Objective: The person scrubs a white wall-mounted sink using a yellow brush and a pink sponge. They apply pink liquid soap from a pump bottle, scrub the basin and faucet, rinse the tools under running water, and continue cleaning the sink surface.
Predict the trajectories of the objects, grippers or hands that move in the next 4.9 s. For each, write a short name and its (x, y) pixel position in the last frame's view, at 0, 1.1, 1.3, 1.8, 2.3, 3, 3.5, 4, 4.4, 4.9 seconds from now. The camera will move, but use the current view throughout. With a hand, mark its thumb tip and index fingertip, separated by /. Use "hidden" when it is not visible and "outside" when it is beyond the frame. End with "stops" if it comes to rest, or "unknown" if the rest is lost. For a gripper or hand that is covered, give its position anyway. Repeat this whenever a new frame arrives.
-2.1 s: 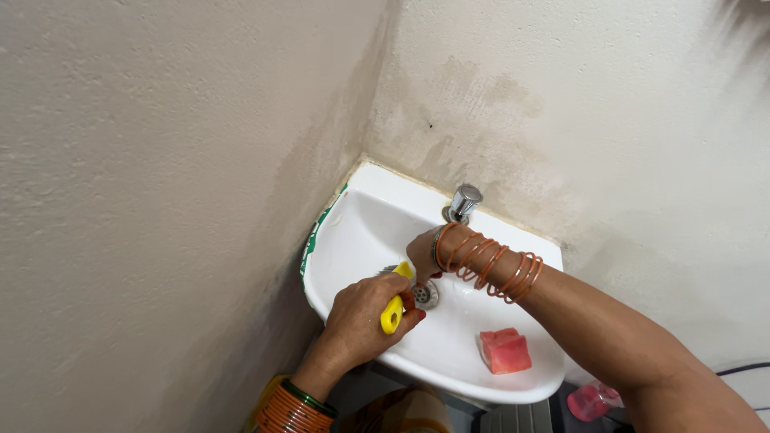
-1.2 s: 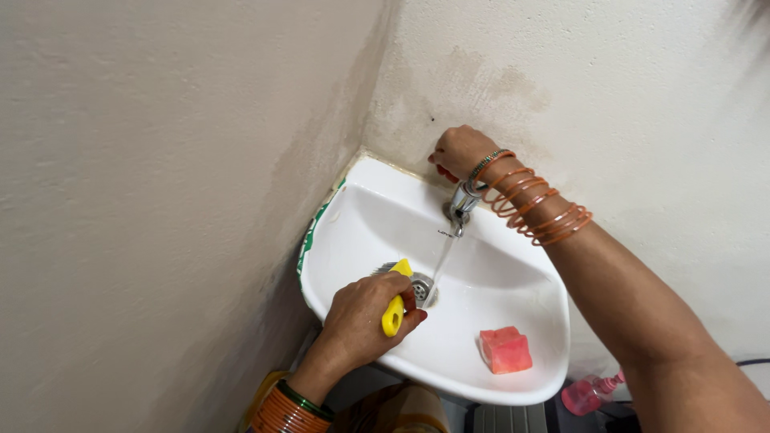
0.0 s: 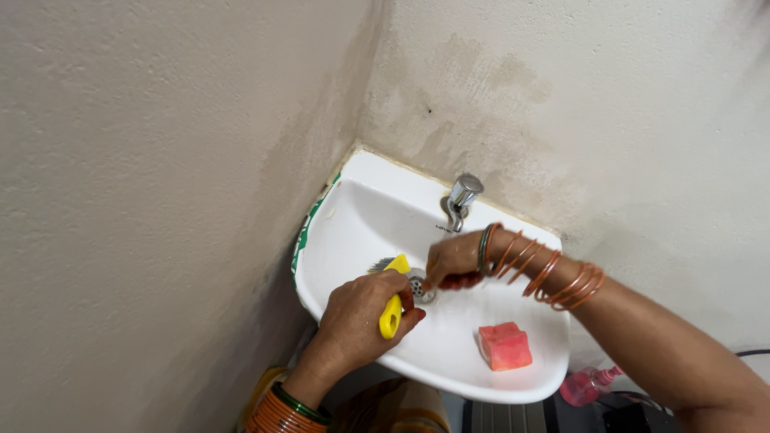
right hand: (422, 291)/(452, 288) (424, 285)/(433, 262) (427, 283)/(443, 269) (452, 141)/(473, 164) (500, 180)/(517, 204) (405, 265)/(437, 270) (483, 192)/(494, 209) (576, 208)/(545, 215) (569, 227)/(537, 234) (437, 254)/(434, 276)

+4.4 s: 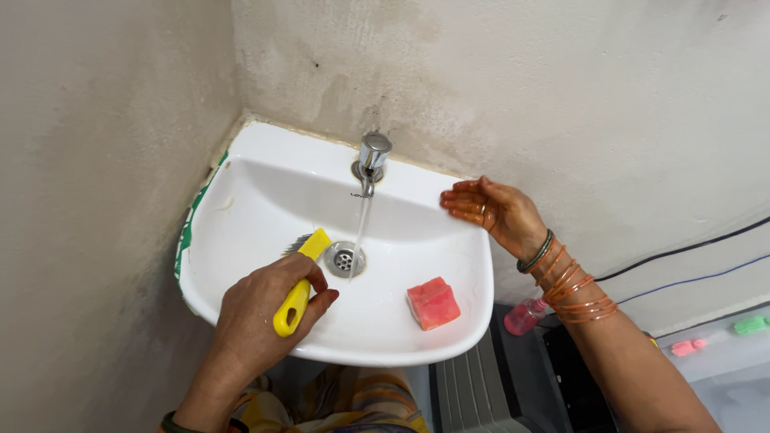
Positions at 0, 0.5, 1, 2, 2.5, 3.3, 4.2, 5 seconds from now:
yellow scrub brush: (303, 277) (306, 276) (322, 305) (312, 301) (312, 302) (310, 288) (432, 253) (433, 259)
left hand: (335, 298)/(318, 287) (338, 294)/(322, 285) (344, 332)/(331, 319) (345, 328)/(323, 315) (343, 327)/(322, 318) (321, 316)/(323, 296) (363, 237)/(360, 241) (379, 210)/(387, 217)
right hand: (485, 177)/(457, 188) (359, 226)/(360, 250) (334, 254)/(364, 249) (343, 258)/(366, 239) (309, 231)/(335, 217) (268, 175)/(279, 195) (487, 243)/(468, 236) (462, 272)/(476, 265)

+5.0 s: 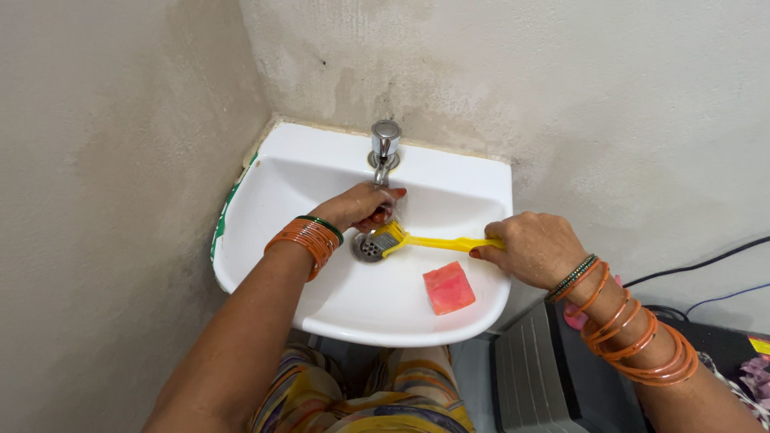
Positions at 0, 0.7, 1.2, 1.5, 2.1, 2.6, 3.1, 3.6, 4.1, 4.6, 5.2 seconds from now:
yellow scrub brush: (445, 244) (437, 241) (433, 249) (432, 250) (432, 250) (434, 248) (434, 251) (434, 251) (434, 250) (436, 248) (387, 233)
left hand: (393, 198)/(399, 204) (251, 203)/(235, 226) (379, 199)/(367, 219) (405, 199)/(379, 213) (278, 169)/(277, 182) (370, 137)/(332, 158) (406, 142)/(366, 150) (384, 132)/(376, 139) (394, 143)/(378, 141) (392, 142)/(375, 144) (402, 253)/(393, 226)
right hand: (474, 257)/(495, 249) (472, 254)/(488, 246) (468, 261)/(483, 248) (467, 263)/(484, 247) (466, 262)/(482, 248) (467, 261)/(482, 248) (468, 263)/(483, 249) (466, 263)/(482, 251) (467, 263)/(483, 250) (472, 263)/(485, 251) (406, 226)/(398, 210)

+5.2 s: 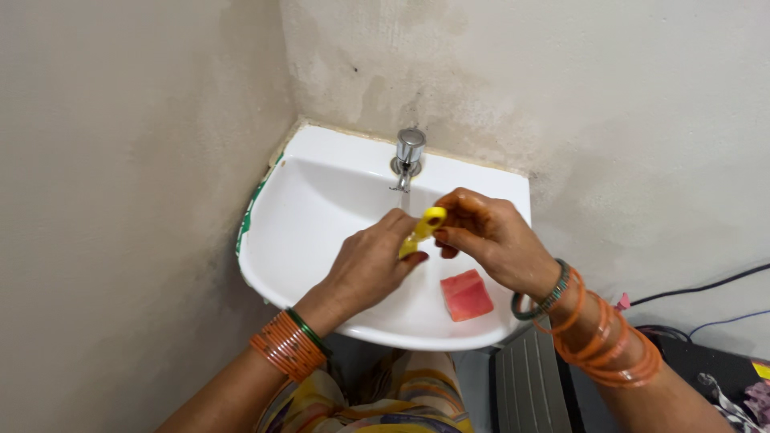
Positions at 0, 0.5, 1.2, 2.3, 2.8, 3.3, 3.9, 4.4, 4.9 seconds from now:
yellow scrub brush: (411, 239) (364, 247) (283, 182) (307, 231) stops
pink sponge: (466, 295) (466, 295) (466, 295) (466, 295) (466, 295) (466, 295) (466, 295) (466, 295) (458, 277)
left hand: (426, 259)/(417, 233) (361, 247)/(373, 238) (323, 206)/(241, 146) (403, 201)/(408, 211) (387, 176)/(378, 173) (401, 209)/(396, 211) (405, 212)/(408, 216) (387, 175)/(379, 171) (351, 248)/(349, 231)
right hand: (435, 232)/(427, 216) (394, 236)/(383, 244) (372, 217)/(394, 228) (467, 174)/(464, 194) (368, 223)/(380, 236) (392, 266)/(401, 288) (458, 221)/(461, 244) (370, 227)/(383, 243) (480, 279)/(471, 266)

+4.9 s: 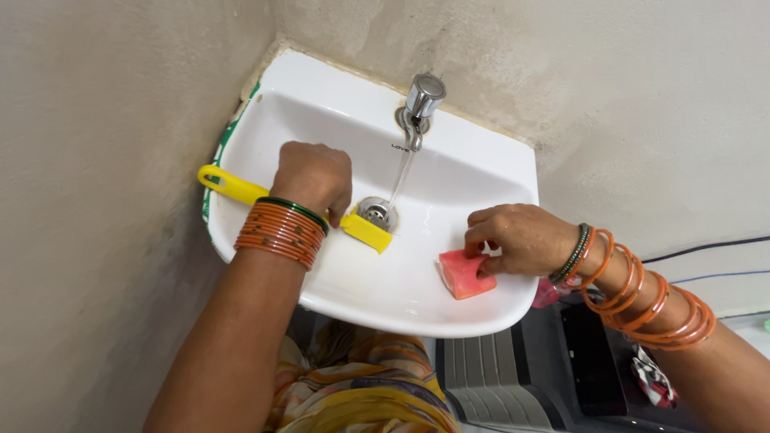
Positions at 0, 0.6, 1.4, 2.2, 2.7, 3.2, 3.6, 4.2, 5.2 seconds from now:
yellow scrub brush: (295, 208) (275, 161) (270, 159) (270, 146) (224, 131) (194, 76) (201, 116) (203, 122) (144, 76)
pink sponge: (466, 273) (371, 215) (378, 257) stops
left hand: (329, 224)/(326, 203) (318, 147)/(319, 152) (312, 153)/(308, 155) (323, 159)/(319, 158) (291, 124)/(290, 124) (271, 74)/(267, 70) (273, 125)/(265, 115) (260, 132)/(259, 122) (262, 84)/(254, 77)
right hand: (480, 272)/(469, 256) (388, 196)/(387, 198) (443, 279)/(469, 287) (371, 182)/(371, 202) (321, 199)/(341, 213) (257, 268)/(263, 254) (422, 339)/(420, 334) (392, 195)/(381, 198) (270, 150)/(271, 135)

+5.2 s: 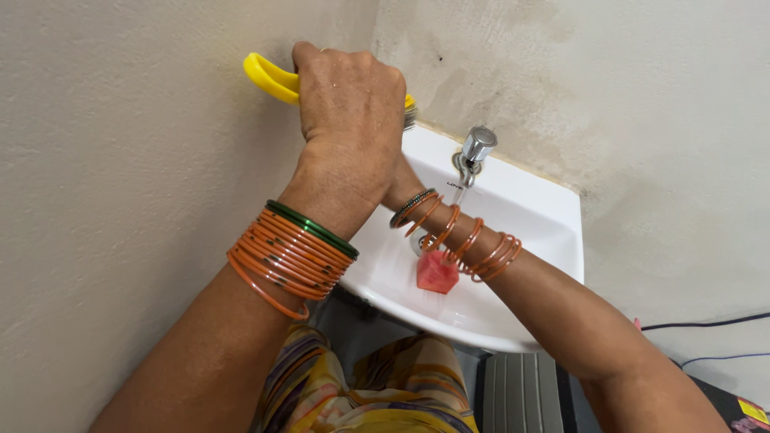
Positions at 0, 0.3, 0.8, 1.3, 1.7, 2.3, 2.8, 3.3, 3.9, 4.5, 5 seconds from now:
yellow scrub brush: (331, 94) (331, 95) (332, 98) (330, 90) (326, 82) (325, 115) (333, 130) (344, 154) (426, 218) (385, 208) (372, 223)
left hand: (368, 113)/(362, 107) (375, 99)/(373, 100) (366, 136)/(352, 118) (369, 111)/(365, 101) (368, 98)/(364, 75) (366, 149)/(363, 124) (375, 143)/(368, 137) (374, 154)/(371, 156) (454, 224)/(422, 227) (402, 235)/(395, 216) (400, 234)/(389, 226)
right hand: (351, 170)/(352, 159) (403, 197)/(417, 216) (422, 199)/(450, 211) (365, 167)/(362, 149) (376, 291)/(378, 284) (563, 333)/(559, 327) (426, 202)/(441, 222) (432, 235)/(459, 240) (454, 144)/(459, 172) (497, 145)/(495, 170) (451, 211)/(437, 215)

